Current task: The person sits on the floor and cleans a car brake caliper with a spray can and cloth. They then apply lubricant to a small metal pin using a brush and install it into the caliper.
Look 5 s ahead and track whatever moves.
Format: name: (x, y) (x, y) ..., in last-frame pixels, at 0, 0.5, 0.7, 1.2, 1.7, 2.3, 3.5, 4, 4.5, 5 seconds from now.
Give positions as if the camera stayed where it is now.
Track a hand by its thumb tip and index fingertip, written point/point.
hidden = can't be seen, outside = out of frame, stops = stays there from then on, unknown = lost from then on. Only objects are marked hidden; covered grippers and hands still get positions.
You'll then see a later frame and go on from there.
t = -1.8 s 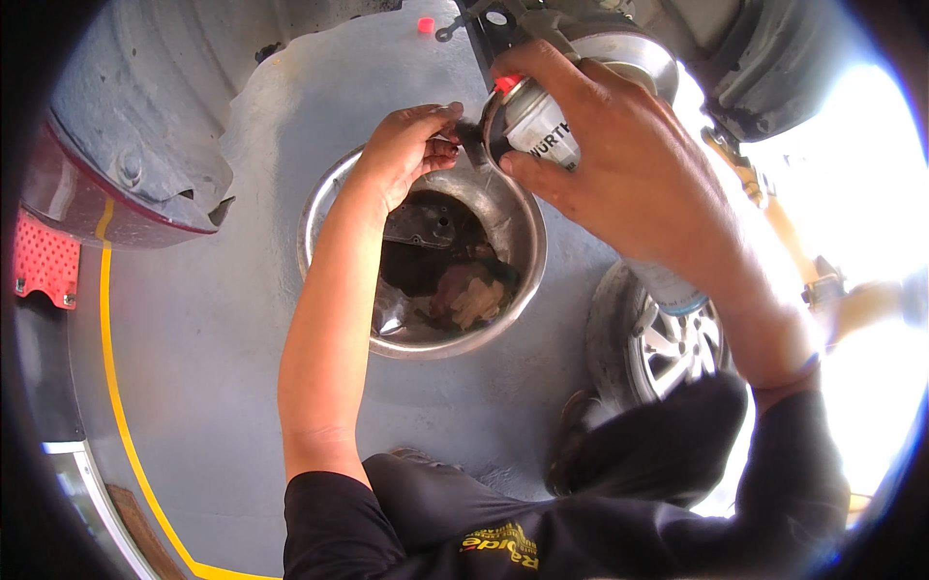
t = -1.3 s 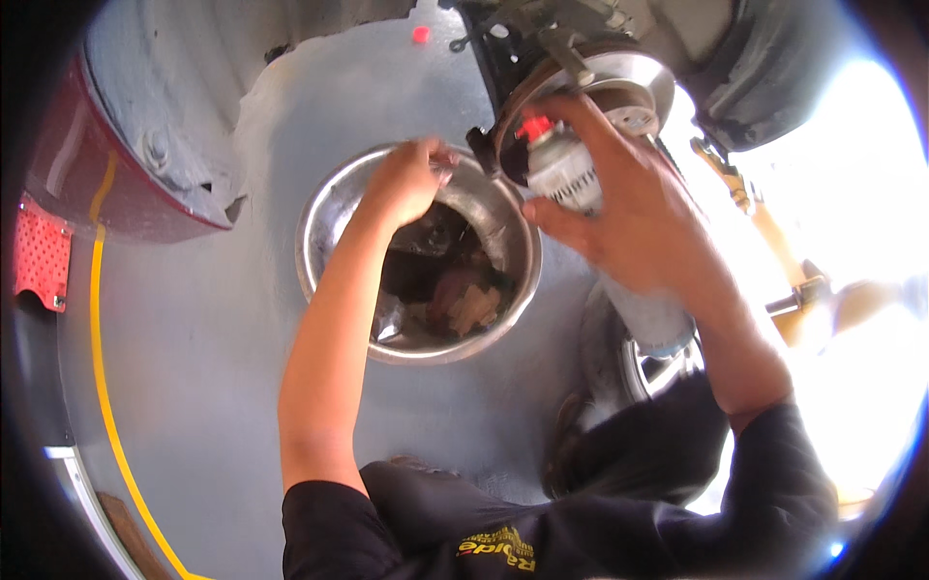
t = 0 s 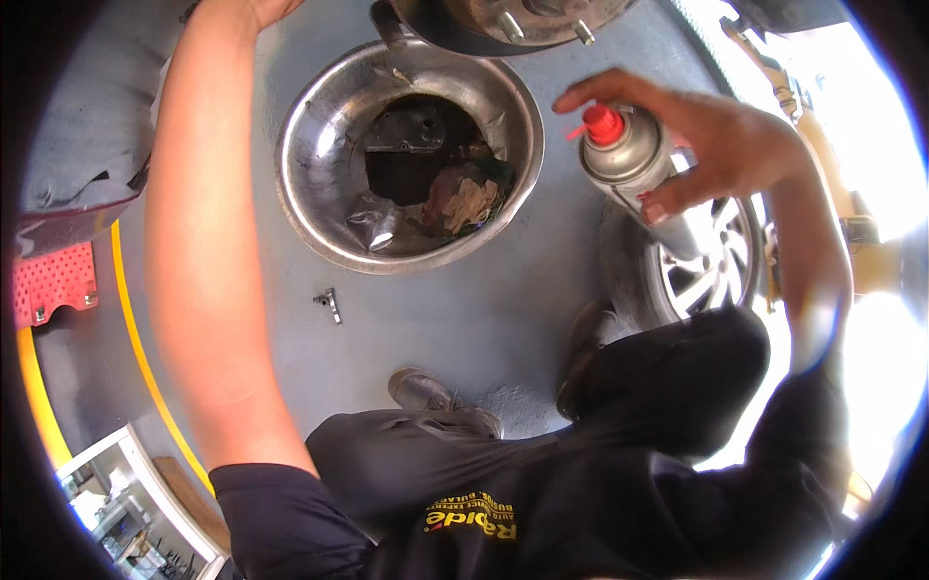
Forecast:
Würth aerosol spray can: (649, 181) (603, 144) (600, 153) (617, 156) stops
dirty beige cloth: (472, 203) (472, 203) (472, 203) (472, 203) (472, 203) (472, 203) (458, 177) (480, 199) stops
left hand: outside (393, 173)/(380, 166) (394, 200)/(391, 176) (387, 178)/(380, 163) (295, 203)/(276, 174) (279, 212)/(275, 208) (444, 151)/(451, 163) (306, 290)/(307, 283) (325, 302)/(326, 288) (319, 308)/(317, 297)
right hand: (643, 226)/(567, 98) (604, 149)/(607, 108) (607, 157)/(607, 117) (639, 159)/(626, 122) (604, 162)/(585, 149) (571, 211)/(551, 191) (482, 159)/(485, 155) (501, 180)/(490, 173) (393, 235)/(391, 229) (408, 334)/(410, 335)

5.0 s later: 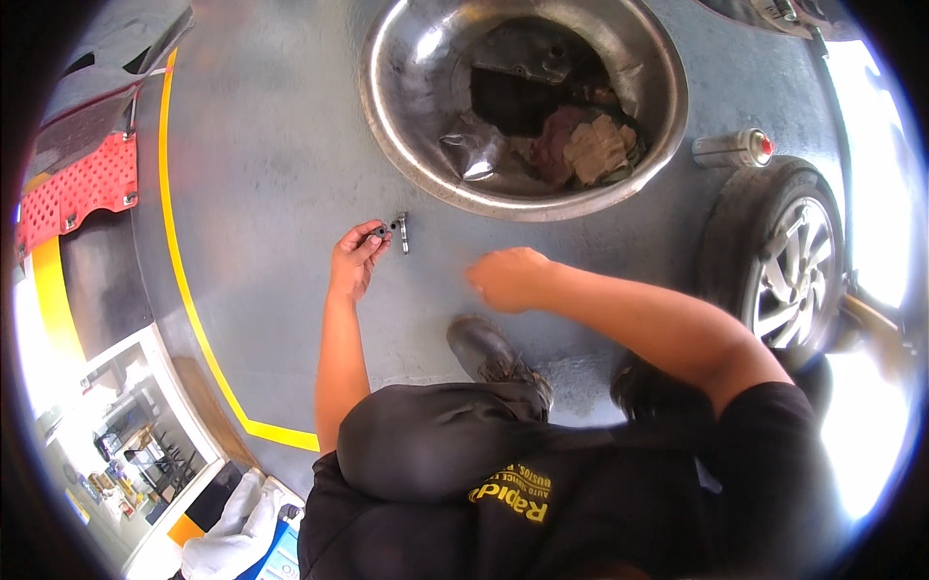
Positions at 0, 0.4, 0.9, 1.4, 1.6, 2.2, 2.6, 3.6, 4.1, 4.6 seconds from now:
small black rubber boot: (379, 233) (388, 230) (370, 238) (379, 232) (397, 225) (487, 160) (539, 160) (526, 177) (523, 191) (498, 216)
metal caliper slide pin: (404, 233) (404, 233) (404, 244) (458, 277) (503, 272) (632, 144) (658, 151) (582, 174) (569, 195) (555, 222)
left hand: (378, 237)/(377, 224) (384, 235)/(385, 218) (379, 244)/(377, 227) (395, 245)/(392, 220) (418, 242)/(412, 210) (511, 185)/(489, 143) (565, 185)/(561, 131) (547, 202)/(545, 153) (535, 214)/(539, 170) (532, 235)/(534, 195)
right hand: (482, 287)/(482, 287) (427, 226)/(413, 218) (410, 225)/(397, 219) (473, 268)/(471, 252) (517, 266)/(514, 240) (650, 161)/(665, 118) (679, 143)/(671, 133) (606, 171)/(617, 151) (594, 152)/(606, 215) (584, 211)/(589, 218)

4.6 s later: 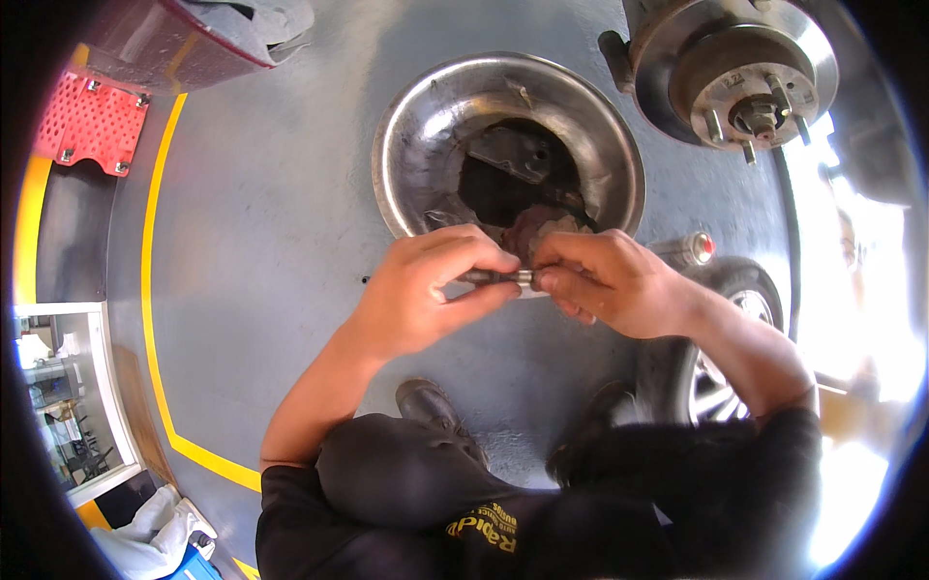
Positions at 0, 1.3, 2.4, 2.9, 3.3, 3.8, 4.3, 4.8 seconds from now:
small black rubber boot: (479, 275) (498, 216) (606, 206) (584, 211) (588, 218) (551, 156) (597, 31) (602, 33)
metal caliper slide pin: (525, 278) (630, 214) (646, 224) (630, 241) (640, 232) (632, 236) stops
left hand: (504, 292)/(511, 261) (501, 224)/(505, 209) (610, 222)/(608, 202) (605, 236)/(603, 210) (612, 246)/(612, 213) (573, 173)/(579, 158) (590, 17)/(592, 17) (588, 24)/(597, 21)
right hand: (545, 277)/(547, 286) (661, 223)/(650, 230) (672, 240)/(666, 230) (667, 246)/(652, 276) (673, 245)/(663, 238) (661, 254)/(645, 251) (666, 247)/(656, 256) (663, 243)/(649, 253)

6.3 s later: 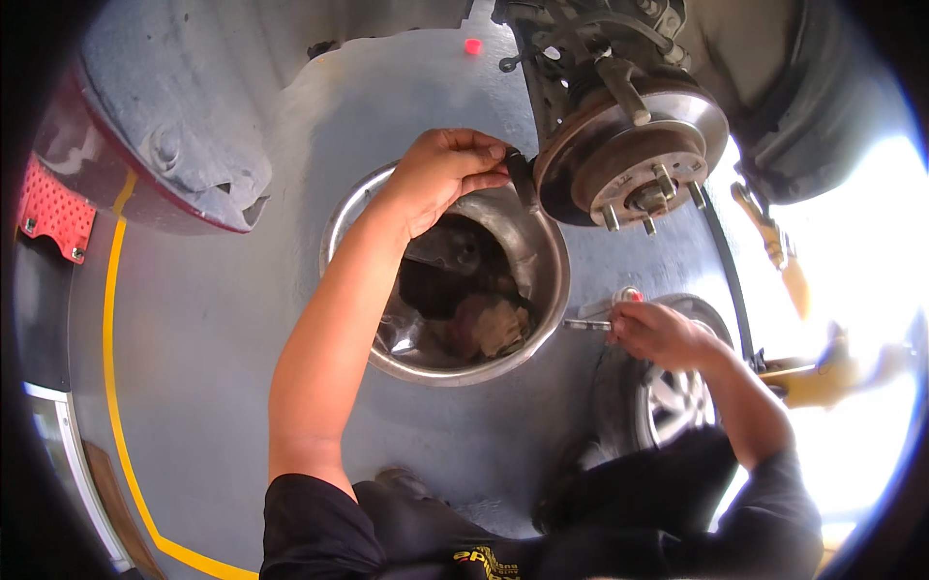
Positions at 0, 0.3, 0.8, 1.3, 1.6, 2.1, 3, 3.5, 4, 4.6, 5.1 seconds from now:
left hand: (501, 150)/(508, 149) (511, 149)/(519, 151) (500, 145)/(513, 143) (509, 146)/(519, 146) (508, 142)/(513, 153) (505, 141)/(506, 147) (503, 144)/(516, 137) (505, 150)/(512, 138) (490, 158)/(500, 141) (410, 139)/(429, 134) (393, 146)/(412, 140)

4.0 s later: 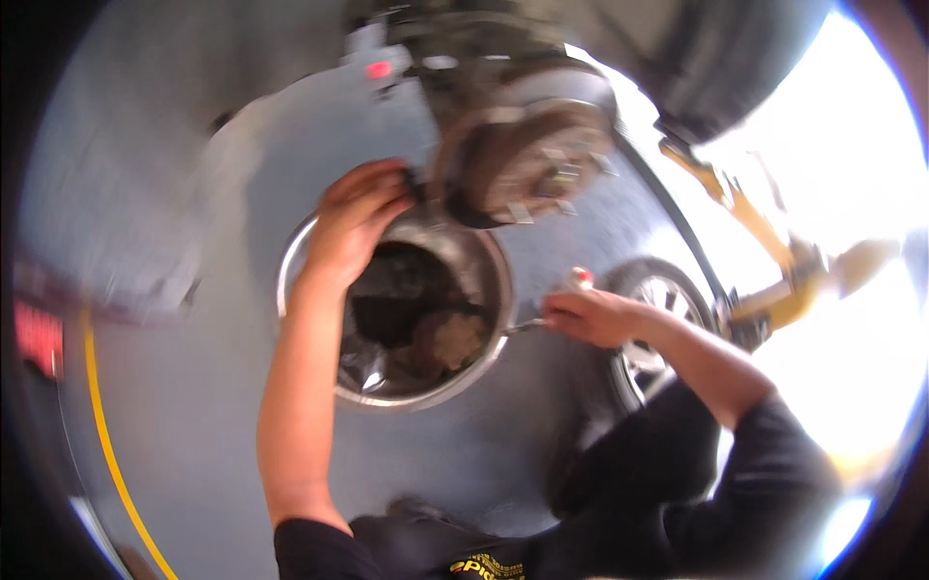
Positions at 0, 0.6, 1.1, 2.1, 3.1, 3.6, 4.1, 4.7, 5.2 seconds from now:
metal caliper slide pin: (530, 323) (526, 331) (535, 323) (533, 333) (727, 570) hidden hidden hidden hidden
left hand: (384, 189)/(392, 168) (313, 191)/(330, 181) (302, 201)/(318, 190) (263, 190)/(270, 181) unknown
right hand: (547, 324)/(549, 324) (547, 326)/(545, 327) (554, 320)/(552, 325) (554, 329)/(550, 331) (738, 576)/(720, 569) unknown

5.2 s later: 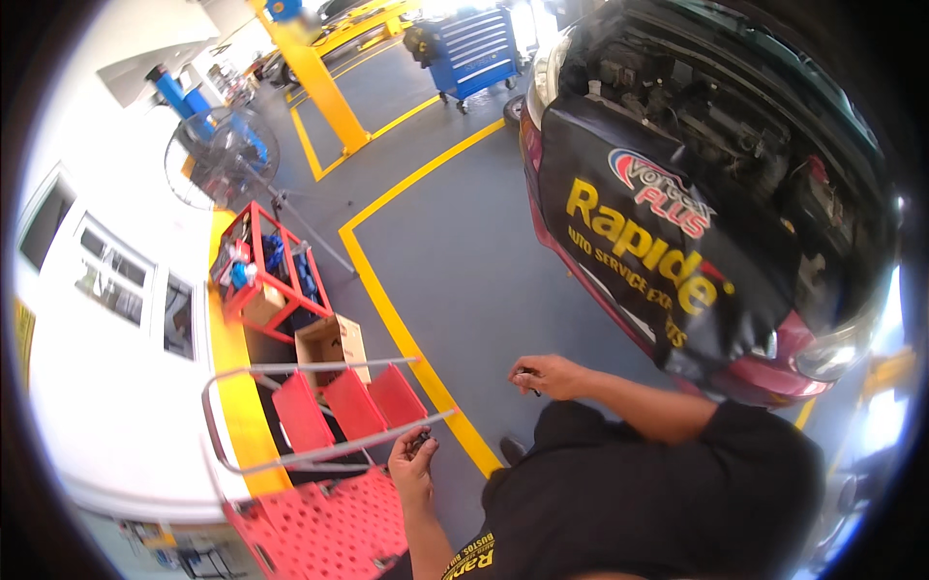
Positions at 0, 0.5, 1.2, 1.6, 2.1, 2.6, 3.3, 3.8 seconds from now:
small black rubber boot: (418, 441) (388, 231) (398, 82) (426, 52) (451, 28) (482, 7) (467, 8) (458, 8)
metal caliper slide pin: (531, 383) (465, 216) (472, 94) (488, 61) (493, 27) (515, 14) outside (464, 3)
left hand: (429, 440)/(421, 429) (385, 230)/(386, 226) (397, 82)/(399, 81) (427, 51)/(429, 52) (451, 27)/(453, 28) (482, 5)/(485, 7) (448, 9)/(448, 14) (460, 6)/(460, 10)
right hand: (518, 375)/(516, 378) (458, 200)/(460, 207) (470, 86)/(472, 92) (488, 56)/(490, 60) (492, 24)/(494, 27) (515, 11)/(518, 13) outside (462, 4)/(463, 4)

